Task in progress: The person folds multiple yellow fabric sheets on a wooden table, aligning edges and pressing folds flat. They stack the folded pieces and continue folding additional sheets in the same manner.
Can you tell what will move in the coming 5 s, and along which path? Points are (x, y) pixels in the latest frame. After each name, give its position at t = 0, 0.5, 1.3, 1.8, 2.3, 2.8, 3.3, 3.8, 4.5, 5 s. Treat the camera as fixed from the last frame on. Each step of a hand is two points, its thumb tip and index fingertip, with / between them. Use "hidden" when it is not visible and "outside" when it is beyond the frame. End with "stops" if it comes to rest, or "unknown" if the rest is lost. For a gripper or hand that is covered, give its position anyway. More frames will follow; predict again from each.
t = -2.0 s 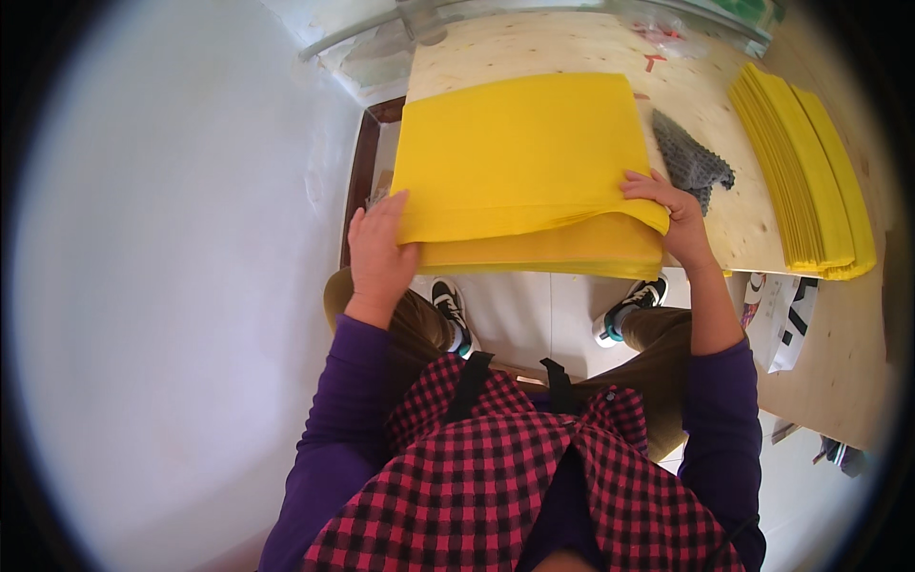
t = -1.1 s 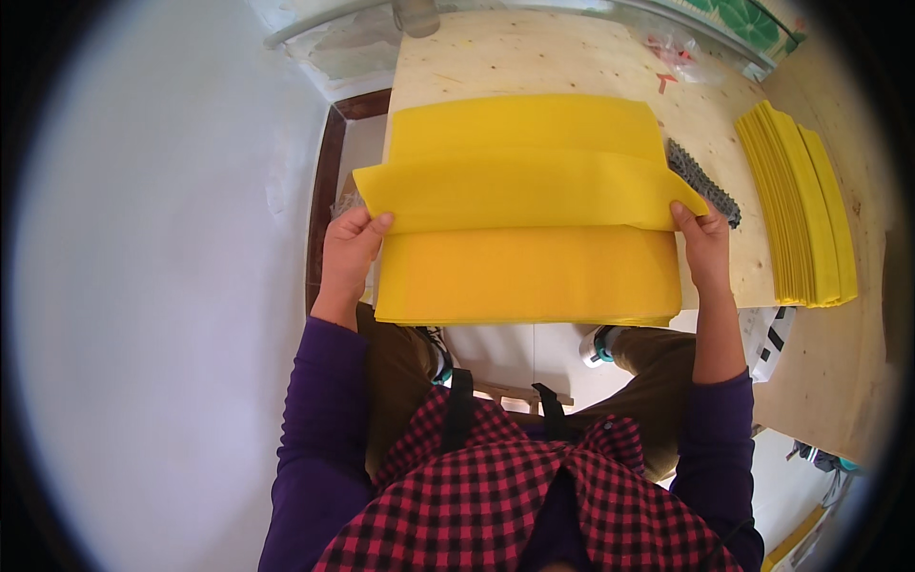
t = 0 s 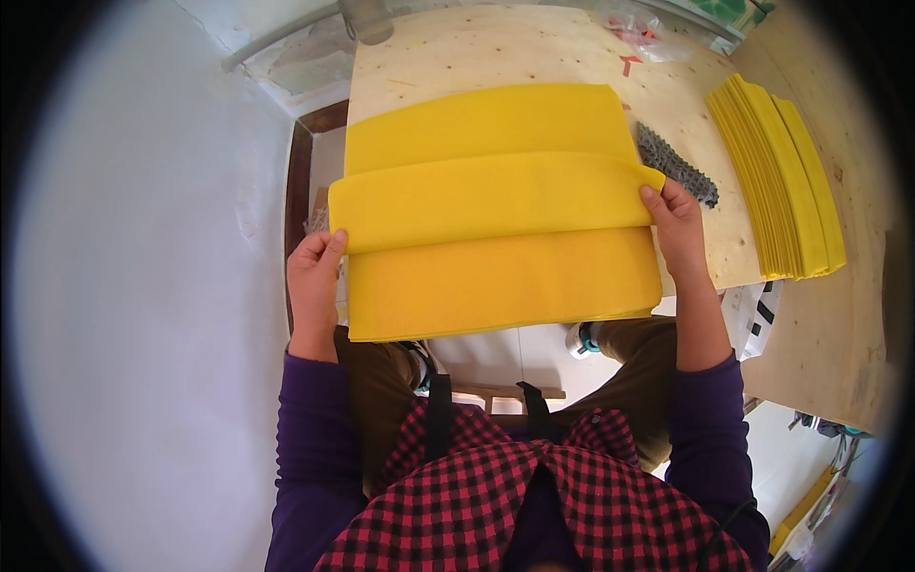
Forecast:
left hand: (342, 232)/(346, 242) (350, 242)/(349, 253) (356, 249)/(348, 256) (365, 241)/(355, 253) (368, 235)/(358, 246) (351, 233)/(343, 230) (560, 227)/(524, 176) (453, 224)/(399, 187) (440, 222)/(388, 187) (386, 215)/(359, 189)
right hand: (642, 186)/(632, 177) (637, 196)/(638, 189) (631, 200)/(648, 178) (634, 194)/(643, 158) (459, 230)/(488, 174) (578, 205)/(620, 172) (575, 207)/(620, 171) (544, 214)/(585, 166) (579, 217)/(618, 181) (579, 215)/(618, 179)

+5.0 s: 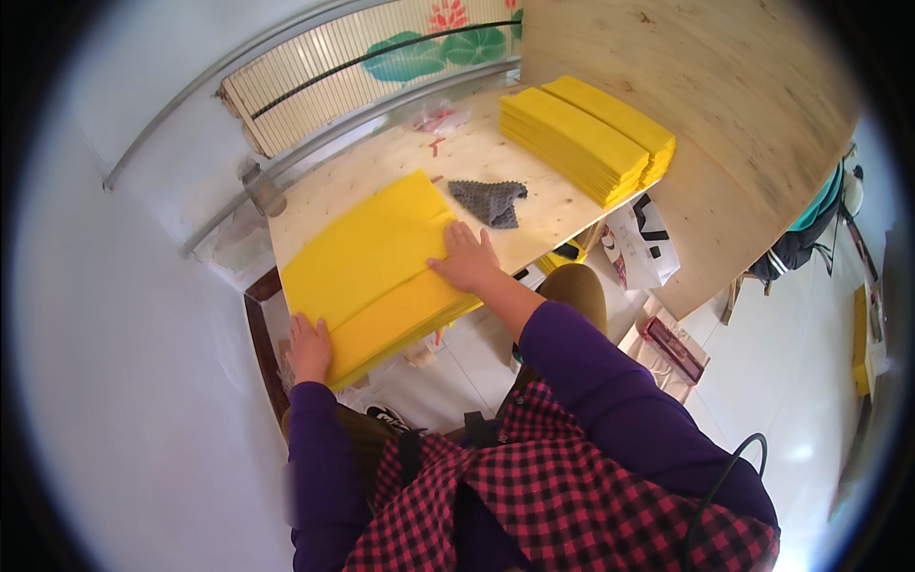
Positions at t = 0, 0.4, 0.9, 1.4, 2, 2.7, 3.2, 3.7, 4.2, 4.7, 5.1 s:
yellow fabric sheet: (372, 250) (368, 255) (375, 258) (371, 257) (375, 259) (379, 268) (383, 263) (376, 265) (372, 265) (373, 284) (374, 287)
left hand: (321, 321)/(299, 313) (281, 338)/(278, 332) (283, 355)/(298, 353) (277, 340)/(289, 339) (285, 286)/(285, 283) (284, 291)/(275, 280) (286, 294)/(277, 283) (284, 297)/(281, 287) (281, 297)/(278, 292) (289, 317)/(285, 316) (293, 322)/(290, 321)
right hand: (430, 261)/(449, 226) (427, 253)/(445, 222) (463, 235)/(459, 251) (467, 221)/(467, 237) (447, 195)/(449, 205) (434, 201)/(432, 202) (432, 201)/(429, 200) (436, 199)/(431, 196) (443, 195)/(439, 193) (463, 216)/(455, 215) (464, 204)/(454, 205)

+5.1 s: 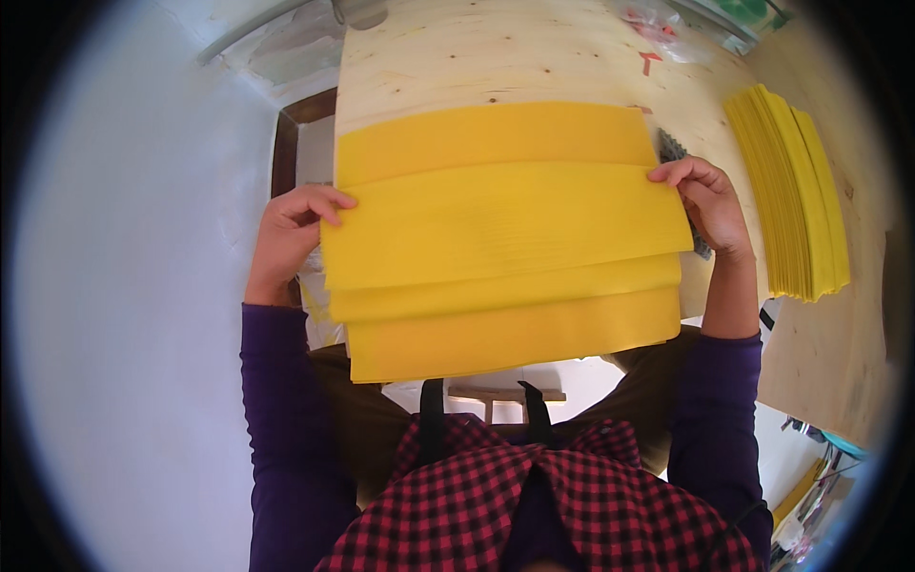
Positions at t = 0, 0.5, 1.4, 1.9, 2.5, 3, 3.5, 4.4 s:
yellow fabric sheet: (503, 235) (497, 232) (504, 234) (505, 234) (502, 225) (501, 233) (505, 213) (513, 215)
left hand: (336, 221)/(333, 222) (329, 225)/(335, 225) (323, 226)/(333, 224) (331, 217)/(339, 218) (336, 212)/(347, 209) (486, 209)/(480, 153) (470, 191)/(415, 145) (467, 199)/(410, 150)
right hand: (678, 187)/(673, 184) (679, 178)/(671, 175) (672, 183)/(667, 175) (508, 243)/(518, 170) (570, 197)/(620, 154) unknown

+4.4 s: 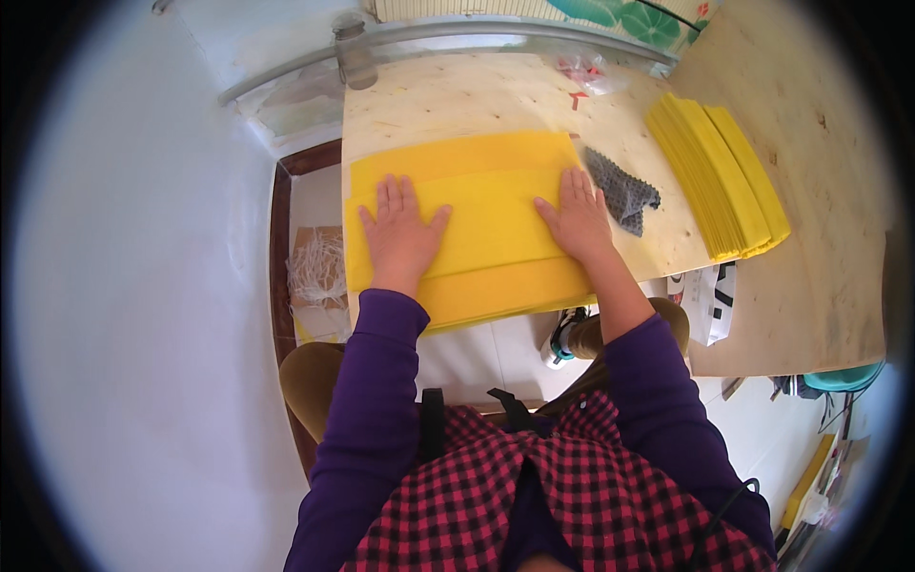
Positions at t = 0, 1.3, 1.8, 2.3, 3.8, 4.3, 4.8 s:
yellow fabric sheet: (479, 223) (472, 225) (473, 222) (471, 224) (541, 88) (551, 93) (535, 96)
left hand: (444, 211)/(400, 179) (418, 230)/(371, 205) (484, 202)/(437, 171) (425, 223)/(378, 198) (512, 100)/(507, 89) (537, 116)/(526, 106) (515, 149)/(512, 137)
right hand: (538, 200)/(572, 171) (519, 201)/(549, 166) unknown

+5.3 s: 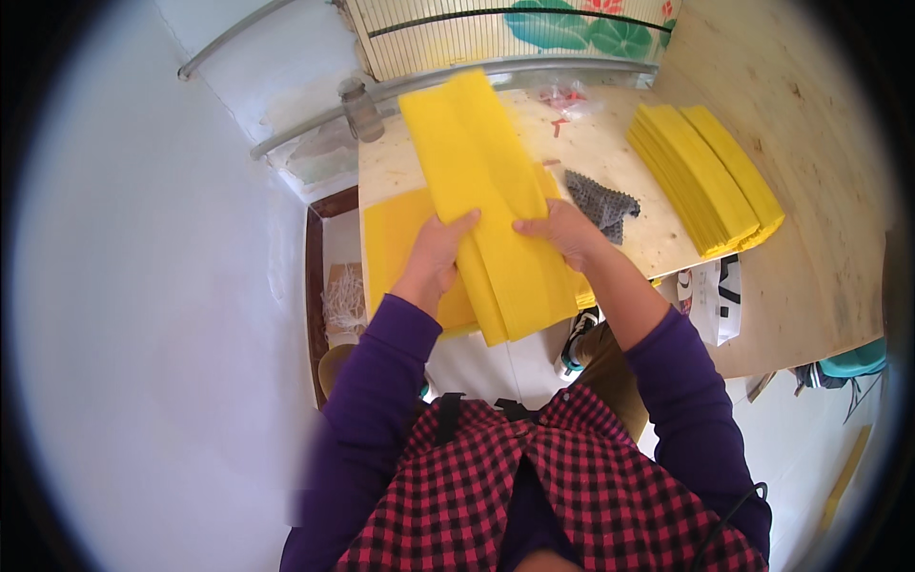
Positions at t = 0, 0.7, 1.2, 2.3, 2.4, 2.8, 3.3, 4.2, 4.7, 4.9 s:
yellow fabric sheet: (489, 207) (493, 254) (489, 256) (487, 269) (486, 269) (492, 265) (492, 266) (513, 271) stops
left hand: (475, 210)/(480, 202) (521, 238)/(521, 204) (520, 239)/(516, 205) (510, 183)/(487, 159) (511, 180)/(489, 158) unknown
right hand: (513, 224)/(507, 212) (523, 276)/(538, 236) (509, 304)/(530, 252) (490, 260)/(506, 213) (491, 272)/(506, 223) (523, 346)/(540, 286) (575, 324)/(579, 319) (592, 320)/(566, 321) (618, 316)/(574, 301) (616, 318)/(572, 309)

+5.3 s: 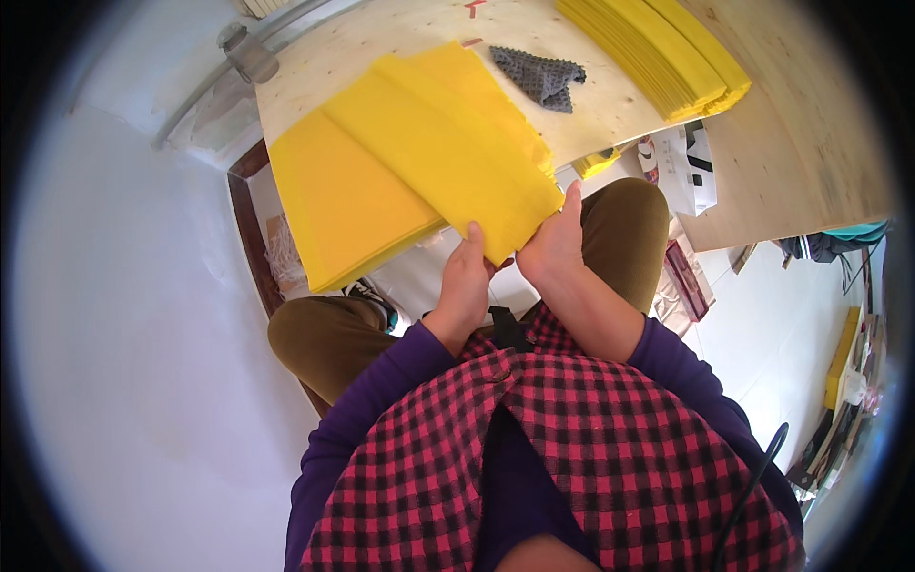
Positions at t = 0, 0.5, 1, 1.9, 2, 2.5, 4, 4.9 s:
yellow fabric sheet: (446, 157) (446, 160) (447, 161) (537, 180) (568, 174) (674, 74) (694, 41) (701, 50)
left hand: (470, 223)/(501, 219) (486, 229)/(514, 231) (494, 232)/(522, 238) (472, 194)/(501, 176) (478, 176)/(507, 155) (610, 24)/(628, 27) outside outside
right hand: (576, 187)/(526, 177) (590, 189)/(545, 183) (595, 186)/(547, 179) (652, 206)/(637, 198) (684, 213)/(672, 206) (767, 154)/(759, 144) (760, 88)/(760, 93) (759, 132)/(753, 130)

